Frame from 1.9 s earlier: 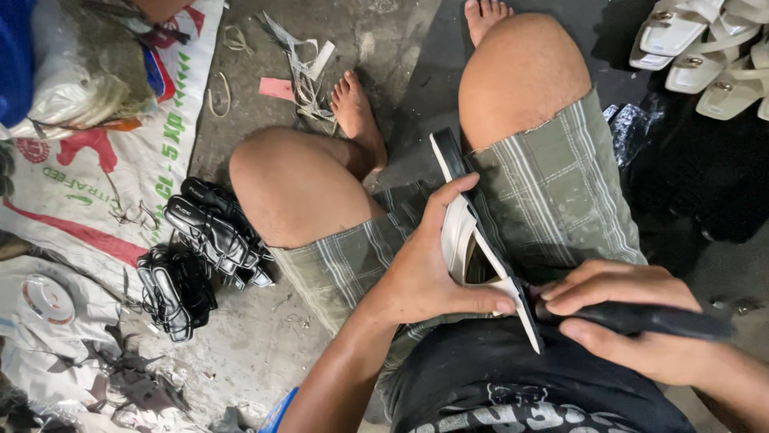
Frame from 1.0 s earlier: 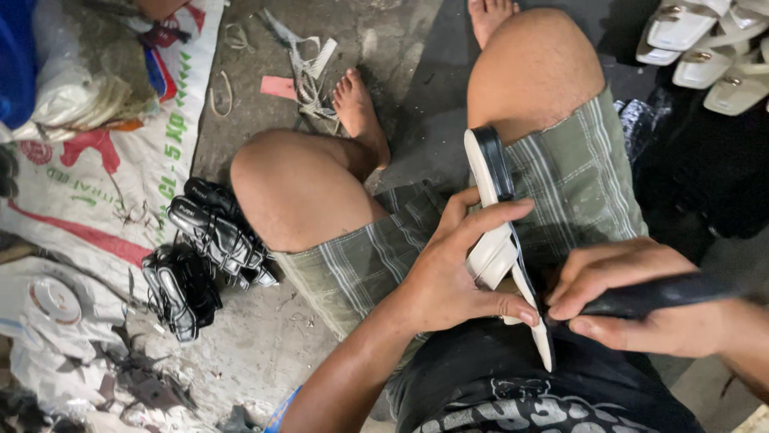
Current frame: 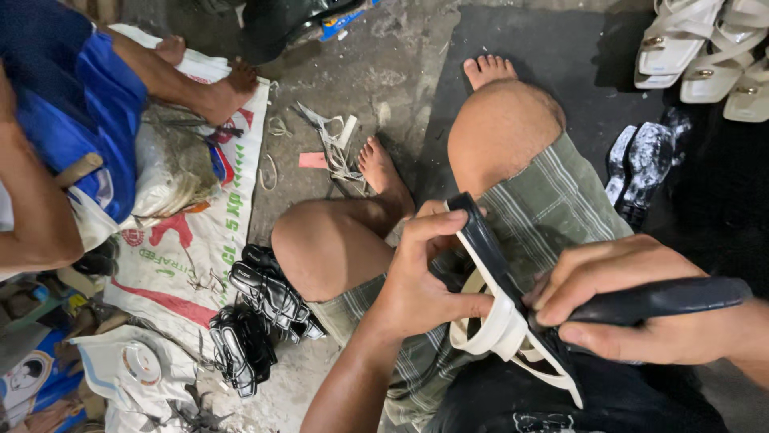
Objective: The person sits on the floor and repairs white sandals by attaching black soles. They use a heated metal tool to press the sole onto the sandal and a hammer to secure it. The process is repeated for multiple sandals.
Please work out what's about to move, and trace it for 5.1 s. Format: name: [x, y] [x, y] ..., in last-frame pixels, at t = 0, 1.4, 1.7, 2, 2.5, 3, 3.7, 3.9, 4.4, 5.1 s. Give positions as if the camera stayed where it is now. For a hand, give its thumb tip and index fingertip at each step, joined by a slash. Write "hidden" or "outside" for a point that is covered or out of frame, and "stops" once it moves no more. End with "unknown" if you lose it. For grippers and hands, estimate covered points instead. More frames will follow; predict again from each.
white strappy sandal with black sole: [505, 303] [492, 330] [563, 207] [476, 270] [567, 388] outside [456, 286] [448, 235] [525, 238] [679, 50]
black-handled hammer: [637, 302] hidden hidden hidden hidden hidden hidden [575, 328] stops
left hand: [502, 307]/[459, 224] [379, 250]/[346, 202] [510, 286]/[495, 261] [396, 240]/[436, 208] [507, 359]/[528, 258] [572, 393]/[531, 308] [409, 262]/[424, 221] [375, 233]/[381, 193] [424, 222]/[462, 198] [517, 82]/[489, 48]
right hand: [566, 336]/[547, 317] [590, 310]/[554, 245] [543, 278]/[534, 232] [552, 260]/[536, 214] [765, 133]/[633, 196] [717, 266]/[624, 235] [662, 201]/[581, 156] [575, 196]/[571, 158] [589, 202]/[607, 182] [700, 126]/[714, 123]

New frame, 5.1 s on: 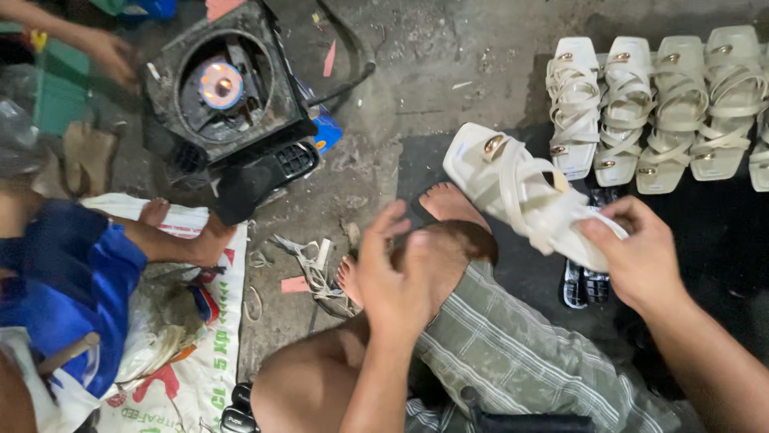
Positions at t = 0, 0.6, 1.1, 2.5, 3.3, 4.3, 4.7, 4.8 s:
white strappy sandal with black sole: [532, 196] [483, 148] [469, 162] [536, 163] [595, 149] [612, 118] [607, 109] [607, 109]
left hand: [422, 235]/[398, 209] [422, 222]/[414, 216] [421, 215]/[411, 212] [419, 211]/[414, 210] [425, 209]/[418, 208] [420, 207]/[414, 206] [415, 212]/[408, 210] [412, 210]/[405, 209]
right hand: [585, 225]/[595, 220] [538, 257]/[541, 248] [492, 180]/[492, 176] [535, 228]/[550, 210] [582, 183]/[611, 169] [593, 148]/[632, 114] [521, 140]/[514, 127] [536, 149]/[532, 135]

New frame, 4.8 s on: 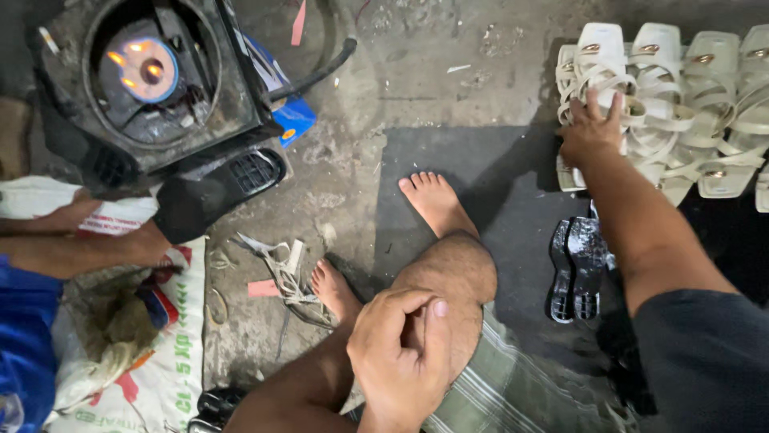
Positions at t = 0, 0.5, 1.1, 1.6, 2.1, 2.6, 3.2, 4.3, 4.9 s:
black sole: hidden hidden [210, 218] [224, 201] [107, 197] [112, 161] [151, 84] [102, 115] [193, 347]
left hand: [435, 298]/[425, 296] [484, 311]/[471, 301] [219, 221]/[201, 213] [234, 227]/[222, 227] [200, 223]/[203, 195] [150, 194]/[140, 174] [202, 192]/[170, 172] [164, 161]/[121, 171] [177, 367]/[181, 302]
right hand: [553, 146]/[550, 126] [540, 275]/[541, 271] [219, 240]/[203, 211] [265, 212]/[234, 184] [229, 215]/[191, 204] [187, 198]/[164, 123] [219, 103]/[189, 21] [257, 154]/[206, 34] [304, 156]/[296, 81]

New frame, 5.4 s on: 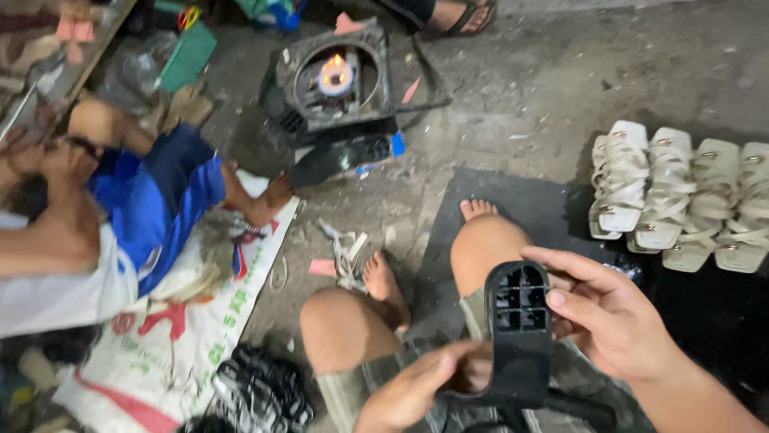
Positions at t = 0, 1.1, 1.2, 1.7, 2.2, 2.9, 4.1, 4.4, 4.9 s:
black sole: [514, 343] outside outside outside outside [507, 312] [499, 317] stops
left hand: [447, 352]/[488, 343] outside/[517, 372] outside/[518, 375] [493, 428]/[546, 419] [510, 428]/outside [468, 318]/[446, 278] [432, 321]/[427, 297] [418, 334]/[414, 311] [412, 241]/[504, 245]
right hand: [553, 299]/[527, 262] [521, 419]/[510, 396] [519, 416]/[506, 396] outside/[500, 412] [535, 430]/[527, 419] [605, 262]/[585, 264] outside outside [518, 176]/[504, 158]

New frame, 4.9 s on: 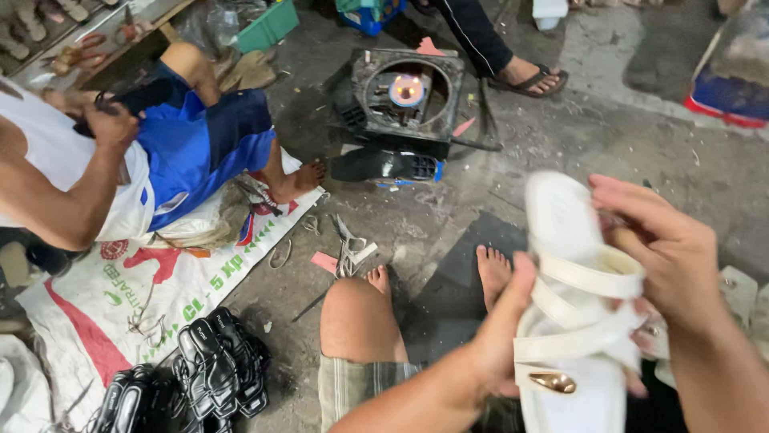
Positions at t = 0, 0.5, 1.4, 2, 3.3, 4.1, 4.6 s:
black sole: [528, 365] [528, 365] hidden hidden hidden outside outside
white strappy sandal upper with gold buckle: [574, 315] [471, 176] [398, 88] [456, 99] outside [467, 417] [477, 418]
left hand: [517, 256]/[609, 289] [489, 190]/[438, 149] [521, 220]/[488, 203] [495, 197]/[452, 178] [475, 404]/[460, 359] [439, 432]/[472, 377] outside/[474, 383]
right hand: [620, 231]/[612, 209] [511, 188]/[507, 162] [405, 92]/[406, 74] [465, 109]/[464, 89] outside/[628, 428] outside outside

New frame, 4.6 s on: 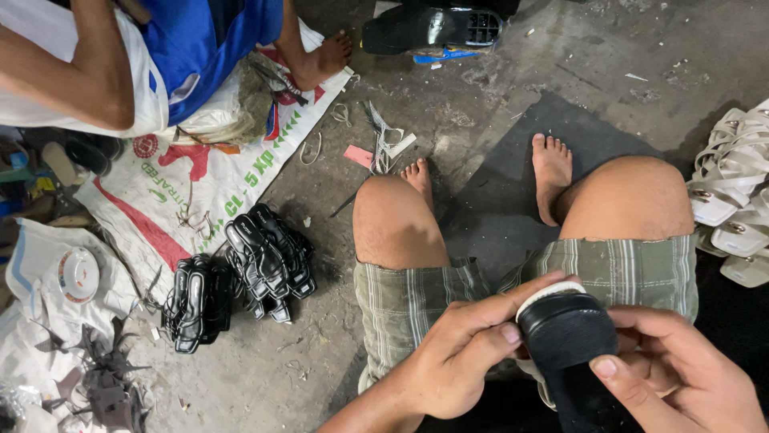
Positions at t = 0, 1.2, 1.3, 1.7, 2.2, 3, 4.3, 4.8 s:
black sole: [579, 367] [562, 364] [558, 368] [533, 371] [580, 347] [639, 371] [642, 394] [600, 386]
white strappy sandal upper with gold buckle: [541, 307] [532, 315] [531, 319] [511, 319] [588, 292] [624, 302] [607, 347] [593, 349]
left hand: [521, 334]/[551, 273] [553, 355]/[556, 292] [554, 355]/[558, 293] [559, 355]/[539, 295] [471, 296]/[448, 253] [617, 365]/[588, 323] [607, 404]/[600, 372] [574, 403]/[573, 368]
right hand: [604, 365]/[606, 321] [572, 378]/[558, 318] [566, 379]/[558, 317] [551, 379]/[542, 314] [631, 387]/[643, 353] [688, 323]/[691, 303] [657, 403]/[655, 378] [653, 375]/[656, 369]

